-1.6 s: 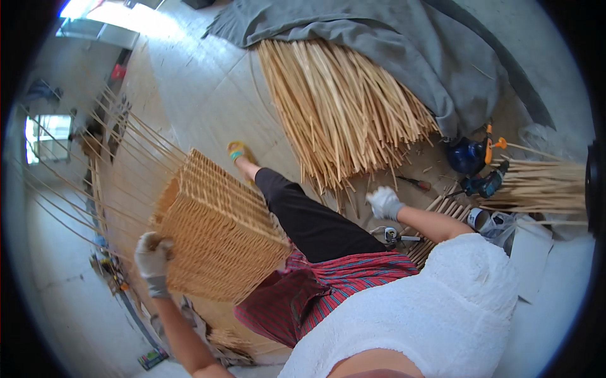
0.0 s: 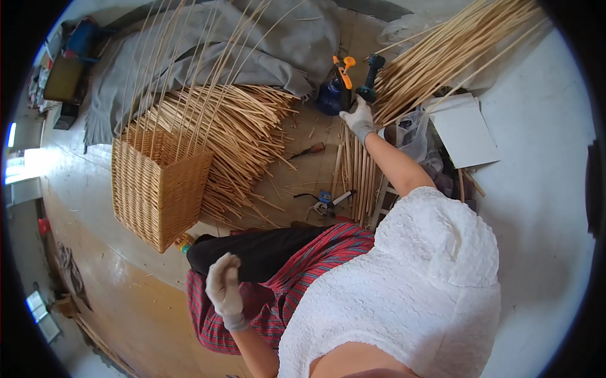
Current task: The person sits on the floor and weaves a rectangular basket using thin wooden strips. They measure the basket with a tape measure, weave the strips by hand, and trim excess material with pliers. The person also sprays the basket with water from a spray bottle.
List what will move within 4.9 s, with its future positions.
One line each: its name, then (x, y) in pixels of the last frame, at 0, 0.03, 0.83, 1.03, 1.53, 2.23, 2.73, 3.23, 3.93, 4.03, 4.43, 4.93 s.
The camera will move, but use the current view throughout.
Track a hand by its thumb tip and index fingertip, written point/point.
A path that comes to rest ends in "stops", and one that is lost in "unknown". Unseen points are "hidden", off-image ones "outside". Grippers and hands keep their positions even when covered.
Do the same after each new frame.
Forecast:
blue spray bottle with orange nozzle: (333, 94) (333, 94) (321, 93) (305, 114) hidden hidden hidden (223, 221) (187, 186) (185, 159) (202, 65) (202, 197)
left hand: (234, 269)/(230, 257) (227, 271)/(223, 259) (233, 263)/(230, 254) (257, 227)/(249, 212) (243, 229)/(232, 229) (241, 240)/(234, 238) (246, 252)/(239, 245) (210, 243)/(186, 238) (233, 279)/(227, 272) (233, 279)/(227, 273) (238, 276)/(234, 270) (242, 278)/(238, 271)
right hand: (346, 114)/(361, 98) (343, 112)/(357, 96) (322, 97)/(326, 90) (306, 111)/(309, 111) (276, 216)/(270, 206) (278, 229)/(275, 221) (287, 233)/(277, 220) (226, 123)/(223, 152) (160, 115)/(178, 135) (161, 84)/(174, 108) outside/(192, 24) (173, 136)/(191, 151)

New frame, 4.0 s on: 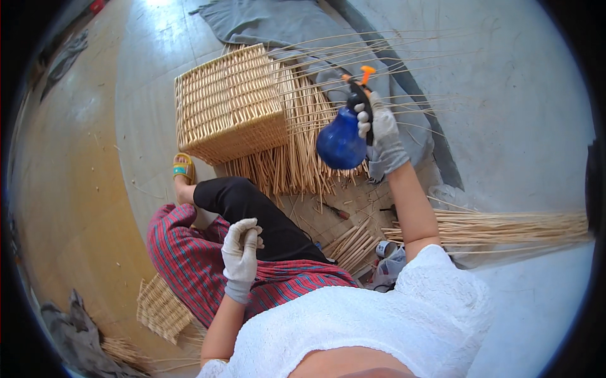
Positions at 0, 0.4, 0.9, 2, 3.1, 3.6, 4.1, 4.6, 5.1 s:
woven rectangular basket: (230, 104) (230, 104) (230, 104) (230, 104) (236, 104) (250, 127) (248, 114) (248, 111) (248, 106)
blue spray bottle with orange nozzle: (344, 136) (398, 115) (326, 164) (318, 182) (358, 184) (329, 207) (332, 190) (404, 169) (340, 180)
left hand: (252, 231)/(253, 223) (257, 233)/(258, 226) (257, 238)/(259, 230) (256, 211)/(258, 203) (260, 115)/(270, 106) (258, 90)/(274, 76) (259, 89)/(254, 79) (276, 159)/(269, 115) (271, 155)/(269, 108)
right hand: (376, 91)/(360, 107) (428, 80)/(410, 91) (344, 116)/(330, 133) (341, 151)/(322, 158) (388, 182)/(370, 182) (360, 203)/(338, 211) (356, 191)/(339, 191) (442, 186)/(420, 176) (374, 172)/(350, 177)

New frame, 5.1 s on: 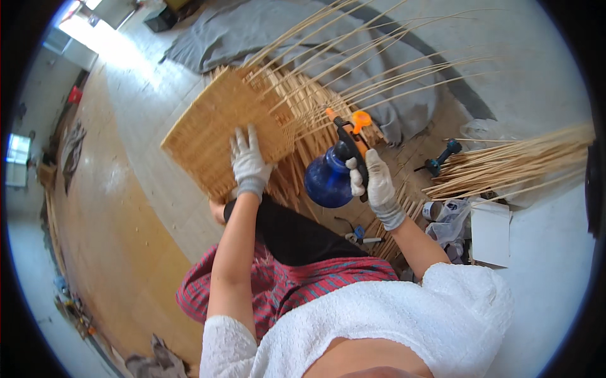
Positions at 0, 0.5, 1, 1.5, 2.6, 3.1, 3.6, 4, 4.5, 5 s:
woven rectangular basket: (227, 132) (221, 107) (229, 103) (228, 106) (238, 104) stops
blue spray bottle with orange nozzle: (334, 175) (352, 146) (305, 181) (361, 164) (349, 161) (370, 121) (334, 165) (448, 138) (347, 170) (337, 188)
left hand: (272, 165)/(247, 125) (239, 143)/(219, 115) (238, 144)/(228, 114) (241, 116)/(252, 103) (269, 181)/(260, 152) (293, 200)/(295, 192) (302, 216)/(304, 208) (303, 211)/(305, 206) (302, 214)/(302, 207) (296, 221)/(296, 215)
right hand: (371, 151)/(349, 165) (389, 134)/(366, 139) (325, 155)/(314, 168) (396, 152)/(378, 155) (398, 136)/(372, 144) (407, 74)/(385, 89) (369, 116)/(349, 135) (493, 133)/(470, 127) (390, 132)/(371, 143) (380, 157)/(358, 168)

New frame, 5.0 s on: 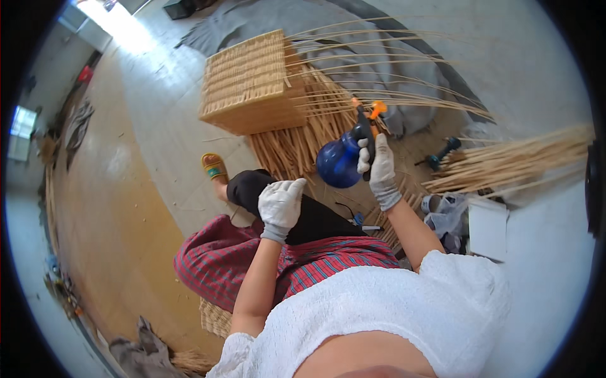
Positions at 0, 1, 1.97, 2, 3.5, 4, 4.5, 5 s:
blue spray bottle with orange nozzle: (344, 159) (353, 152) (372, 169) (379, 168) (438, 144) (390, 165) (326, 172) (375, 162)
left hand: (303, 188)/(303, 183) (302, 185)/(304, 180) (298, 186)/(300, 179) (298, 185)/(300, 179) (302, 184)/(303, 177) (302, 185)/(303, 179) (294, 170)/(294, 162) (269, 98)/(281, 89)
right hand: (385, 133)/(365, 143) (388, 122)/(369, 133) (400, 151)/(383, 157) (409, 150)/(392, 155) (474, 148)/(457, 141) (422, 158)/(404, 162) (341, 151)/(332, 160) (391, 155)/(380, 159)

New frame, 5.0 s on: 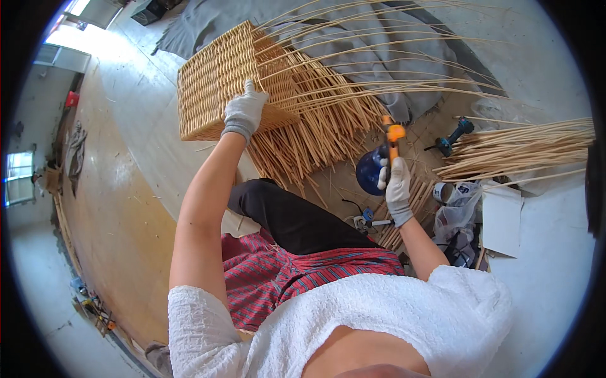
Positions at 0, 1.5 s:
woven rectangular basket: (232, 85) (213, 116)
blue spray bottle with orange nozzle: (377, 167) (316, 156)
left hand: (244, 109)/(256, 93) (165, 121)/(163, 110)
right hand: (395, 158)/(383, 162) (343, 112)/(324, 123)

